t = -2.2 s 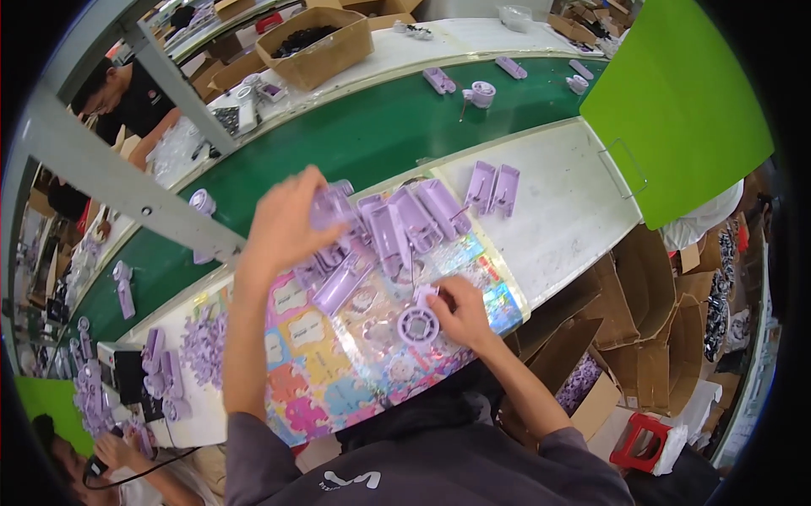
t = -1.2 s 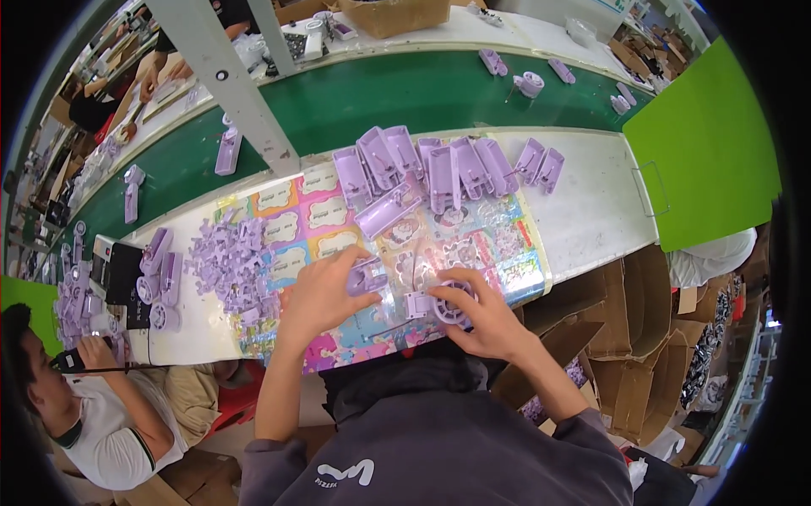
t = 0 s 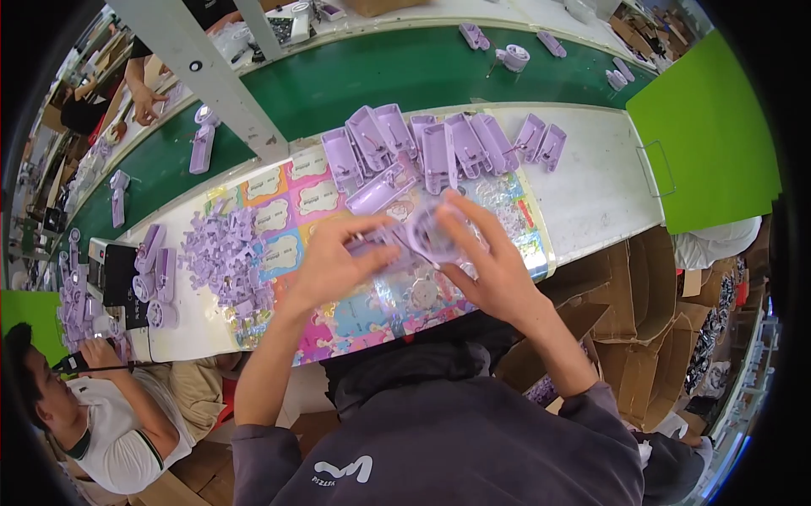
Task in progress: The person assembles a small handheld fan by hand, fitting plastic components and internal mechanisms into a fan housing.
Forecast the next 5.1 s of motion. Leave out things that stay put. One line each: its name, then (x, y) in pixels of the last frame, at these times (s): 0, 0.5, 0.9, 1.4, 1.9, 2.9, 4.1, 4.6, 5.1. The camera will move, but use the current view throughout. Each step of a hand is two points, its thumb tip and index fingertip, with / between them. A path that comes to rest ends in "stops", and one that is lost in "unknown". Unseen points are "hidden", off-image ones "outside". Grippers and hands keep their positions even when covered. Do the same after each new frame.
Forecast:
purple fan handle shell: (371, 243) (317, 101) (215, 143) stops
round purple fan head: (435, 233) (308, 78) (298, 84) stops
purple fan handle shell: (474, 37) (474, 37) (474, 37) (446, 35) (386, 212) (402, 249) stops
round purple fan head: (514, 57) (514, 57) (514, 57) (514, 57) (514, 57) (472, 64) (296, 340) (352, 321) (376, 323)
small purple hinge clip: hidden hidden hidden hidden hidden hidden (288, 231) (365, 287) (393, 300)
left hand: (396, 254)/(393, 224) (318, 90)/(301, 99) (306, 154)/(300, 149) (317, 178)/(315, 173) (314, 174)/(312, 170) (324, 171)/(321, 169) (298, 329)/(280, 298) (369, 320)/(353, 292) (395, 325)/(383, 295)
right hand: (452, 261)/(432, 218) (453, 252)/(453, 243) (460, 156)/(464, 153) (450, 46)/(460, 33) (432, 224)/(416, 184) (466, 79)/(467, 49) (290, 241)/(288, 232) (370, 296)/(360, 279) (401, 307)/(395, 284)

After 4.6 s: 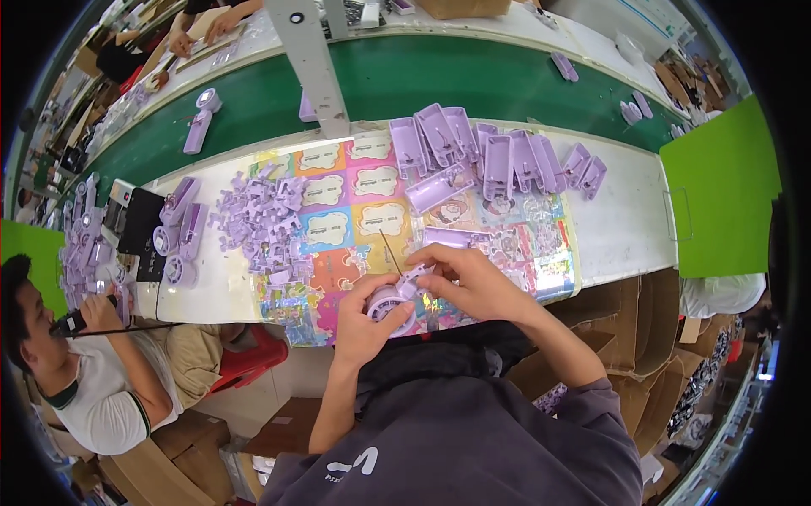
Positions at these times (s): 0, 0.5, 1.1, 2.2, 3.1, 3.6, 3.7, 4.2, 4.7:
purple fan handle shell: (454, 238) (454, 238) (454, 238) (464, 262) (453, 272) (444, 205) (442, 136) (378, 91) (358, 88)
round purple fan head: (390, 307) (419, 310) (424, 312) (537, 271) (513, 273) (503, 179) (484, 106) (388, 58) (364, 55)
small purple hinge clip: (416, 275) (438, 291) (444, 297) (503, 272) (475, 271) hidden hidden hidden hidden
left hand: (408, 308)/(396, 279) (434, 316)/(425, 286) (431, 302)/(428, 291) (450, 273)/(470, 227) (471, 294)/(462, 272) (464, 208)/(457, 187) (451, 141)/(440, 124) (381, 73)/(370, 80) (374, 120)/(371, 110)
right hand: (420, 283)/(411, 266) (445, 298)/(442, 276) (444, 306)/(449, 285) (517, 288)/(539, 248) (506, 296)/(504, 246) (507, 249)/(532, 208) (508, 246)/(516, 227) (503, 246)/(509, 243) (508, 246)/(512, 242)

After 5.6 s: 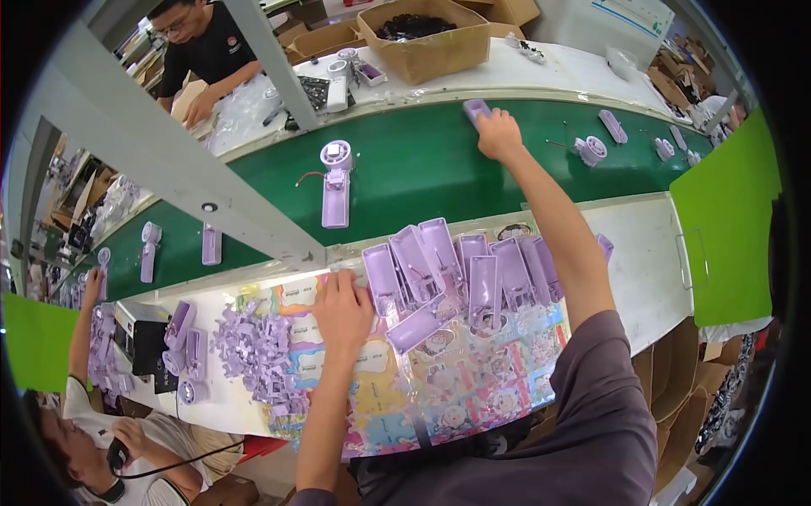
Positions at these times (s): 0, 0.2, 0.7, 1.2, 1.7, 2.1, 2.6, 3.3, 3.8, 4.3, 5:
purple fan handle shell: (476, 113) (445, 147) (422, 375) stops
round purple fan head: (592, 151) (592, 151) (592, 151) (592, 151) (568, 151) (469, 230) (324, 437) (328, 443) (331, 455) (367, 463) (419, 474)
small purple hinge clip: hidden hidden hidden hidden hidden hidden hidden (300, 318) (315, 364) (388, 413) (439, 437)
left hand: (356, 285)/(353, 278) (352, 284)/(349, 278) (356, 335)/(354, 333) (379, 371)/(379, 367) (384, 369)/(383, 365) (376, 370)/(366, 360) (348, 408)/(320, 387) (356, 409)/(326, 391) (360, 423)/(346, 396) (390, 423)/(383, 406) (425, 437)/(426, 431)
right hand: (484, 138)/(486, 124) (471, 165)/(466, 157) (465, 381)/(448, 371) (544, 196)/(540, 181) (569, 166)/(567, 136) (481, 244)/(477, 195) (302, 339)/(291, 319) (300, 314)/(296, 304) (324, 363)/(312, 360) (386, 418)/(380, 403) (436, 446)/(435, 429)

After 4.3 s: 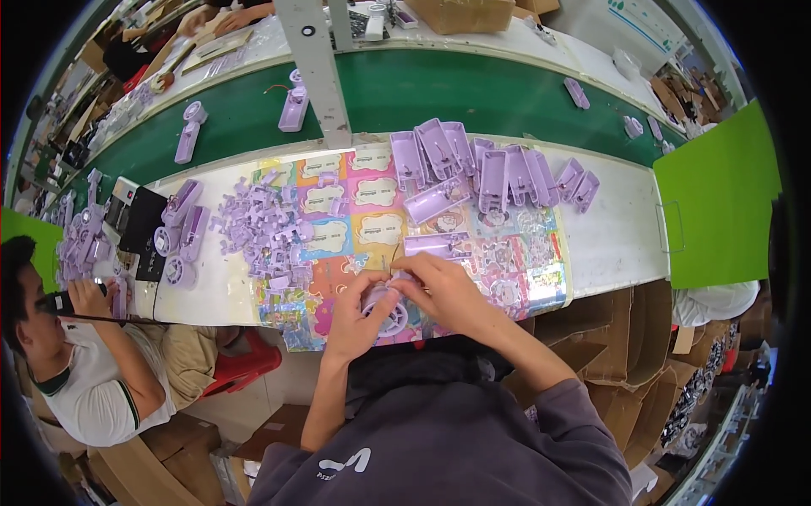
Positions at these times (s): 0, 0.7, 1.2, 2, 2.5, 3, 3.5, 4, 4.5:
purple fan handle shell: (436, 247) (436, 247) (436, 247) (446, 272) (434, 267) (434, 279) (429, 272) (428, 267) (354, 107)
round purple fan head: (387, 311) (465, 313) (533, 268) (552, 271) (559, 263) (549, 263) (551, 261) (585, 231) (393, 66)
small purple hinge clip: (400, 280) (447, 318) (485, 267) (486, 275) (472, 274) (460, 276) (463, 266) (459, 259) hidden
left hand: (399, 297)/(391, 281) (433, 316)/(433, 310) (461, 289)/(459, 259) (442, 285)/(449, 249) (440, 292)/(441, 251) (447, 303)/(449, 269) (452, 281)/(450, 255) (445, 265)/(445, 244) (373, 90)/(357, 96)
right hand: (398, 287)/(394, 267) (445, 326)/(444, 307) (455, 317)/(480, 277) (497, 290)/(512, 252) (512, 290)/(501, 247) (502, 296)/(488, 244) (511, 288)/(490, 246) (495, 281)/(496, 227) (485, 262)/(490, 253)

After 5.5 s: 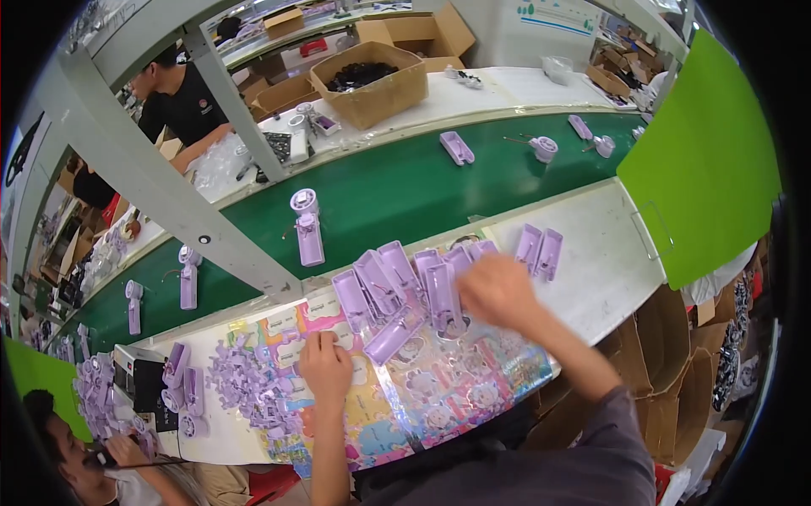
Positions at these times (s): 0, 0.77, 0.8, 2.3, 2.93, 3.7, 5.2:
purple fan handle shell: (456, 148) (423, 204) (419, 220) (441, 358) stops
round purple fan head: (544, 149) (544, 149) (544, 149) (509, 154) (323, 439) (335, 459) (455, 455)
small purple hinge clip: hidden hidden hidden hidden hidden (351, 403) (465, 426)
left hand: (333, 348)/(333, 341) (337, 351)/(335, 347) (337, 350)/(335, 346) (343, 351)/(337, 344) (347, 411)/(333, 389) (360, 432)/(346, 411) (451, 426)/(452, 421)
right hand: (464, 286)/(467, 282) (449, 221)/(449, 199) (451, 246)/(450, 220) (503, 169)/(507, 144) (356, 423)/(328, 397) (353, 413)/(339, 392) (457, 438)/(459, 417)

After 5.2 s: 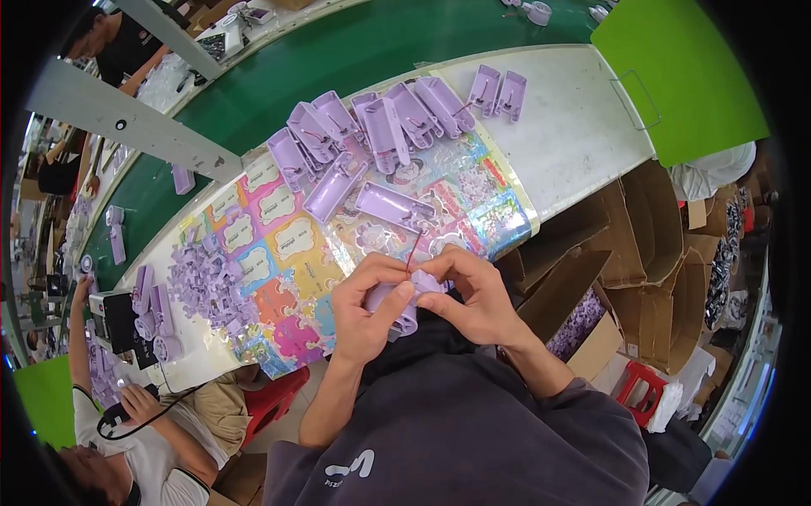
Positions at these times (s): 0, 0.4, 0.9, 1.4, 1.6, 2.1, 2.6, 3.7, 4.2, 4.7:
purple fan handle shell: (394, 207) (394, 207) (408, 223) (400, 247) (394, 246) (386, 245) (260, 104) (250, 123) stops
round purple fan head: (394, 307) (398, 264) (480, 236) (456, 242) (453, 241) (441, 219) (255, 63) (240, 91) stops
round purple fan head: (537, 13) (537, 13) (537, 13) (537, 13) (537, 13) (537, 13) (537, 13) (537, 13) (502, 22) (451, 10)
small purple hinge clip: (426, 285) (408, 239) (457, 232) (421, 244) (416, 243) (407, 232) hidden hidden hidden hidden
left hand: (409, 285)/(410, 280) (396, 254)/(396, 238) (394, 234)/(412, 188) (405, 274)/(407, 234) (411, 266)/(403, 238) (402, 242)/(395, 221) (263, 83)/(262, 93) (283, 199)/(282, 187) (295, 203)/(289, 190) (297, 192)/(288, 184)
right hand: (417, 300)/(416, 274) (407, 295)/(426, 244) (471, 255)/(479, 205) (467, 263)/(435, 224) (469, 260)/(430, 223) (453, 235)/(424, 196) (440, 200)/(443, 195) (468, 159)/(472, 160) (509, 24)/(508, 3) (452, 29)/outside

